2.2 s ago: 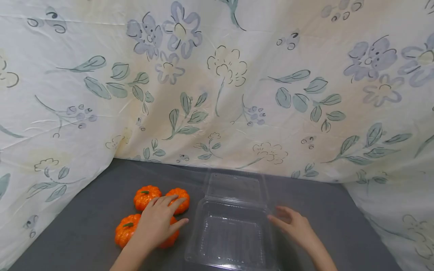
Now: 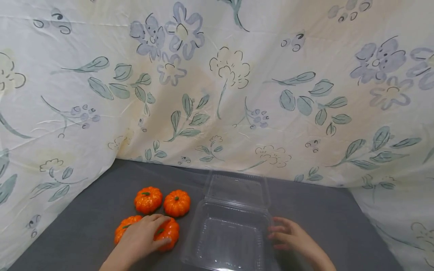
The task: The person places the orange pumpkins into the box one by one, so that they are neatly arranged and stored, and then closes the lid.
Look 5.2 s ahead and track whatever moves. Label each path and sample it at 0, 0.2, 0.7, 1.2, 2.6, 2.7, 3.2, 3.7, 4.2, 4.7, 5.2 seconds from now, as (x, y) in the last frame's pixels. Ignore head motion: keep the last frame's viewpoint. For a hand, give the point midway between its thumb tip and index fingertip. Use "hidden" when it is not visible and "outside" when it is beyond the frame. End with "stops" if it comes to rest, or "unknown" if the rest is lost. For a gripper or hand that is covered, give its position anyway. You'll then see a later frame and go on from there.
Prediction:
small orange pumpkin: (166, 234) (166, 234) (166, 234) (166, 234) (167, 232) (167, 231) (170, 224) (173, 215) (180, 211) (191, 208) (200, 209)
left hand: (171, 233) (172, 234) (172, 237) (172, 237) (174, 236) (173, 235) (175, 226) (179, 216) (186, 212) (197, 210) (206, 211)

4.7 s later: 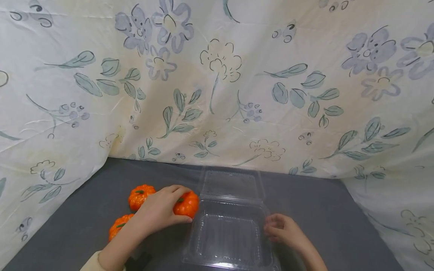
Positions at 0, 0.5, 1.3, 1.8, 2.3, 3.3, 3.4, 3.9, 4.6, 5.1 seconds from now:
small orange pumpkin: (186, 205) (194, 206) (211, 217) (213, 222) stops
left hand: (192, 207) (201, 208) (218, 219) (220, 225) (220, 226) (218, 219) (217, 215) (206, 222) (187, 230) (163, 232)

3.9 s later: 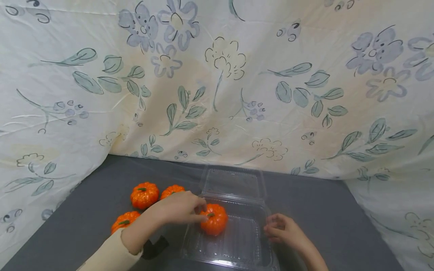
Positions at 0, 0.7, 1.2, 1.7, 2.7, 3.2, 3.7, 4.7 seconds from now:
left hand: (207, 218) (188, 226) (165, 226) (148, 228) (142, 230) stops

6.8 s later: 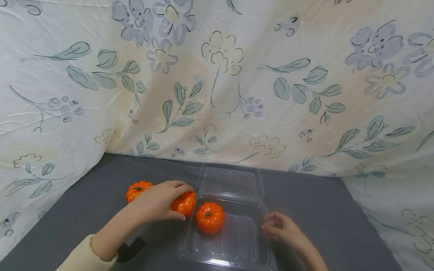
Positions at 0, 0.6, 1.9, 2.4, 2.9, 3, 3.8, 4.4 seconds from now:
small orange pumpkin: (182, 203) (214, 207) (243, 215) (244, 219) (242, 223) stops
left hand: (190, 208) (221, 211) (250, 219) (250, 222) (249, 226) (248, 228) (249, 230) (241, 217)

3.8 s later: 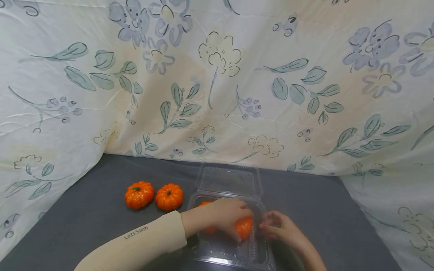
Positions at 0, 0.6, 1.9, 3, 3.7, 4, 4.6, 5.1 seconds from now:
left hand: (247, 230) (239, 217) (191, 213) (178, 203) (176, 202) (176, 202) (177, 201) (179, 197)

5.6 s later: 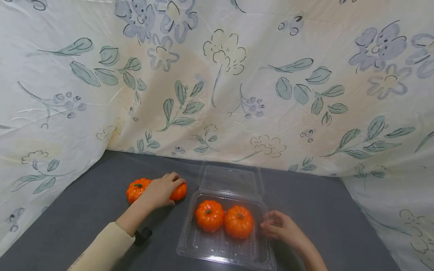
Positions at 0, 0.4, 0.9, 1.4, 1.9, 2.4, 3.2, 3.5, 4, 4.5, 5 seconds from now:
small orange pumpkin: (175, 190) (174, 190) (174, 190) (175, 192) (176, 193) (182, 194) (197, 207) (200, 215) (206, 226) (208, 232) (204, 237)
left hand: (181, 194) (181, 193) (181, 194) (180, 196) (181, 197) (188, 198) (202, 212) (205, 216) (208, 230) (210, 236) (209, 240)

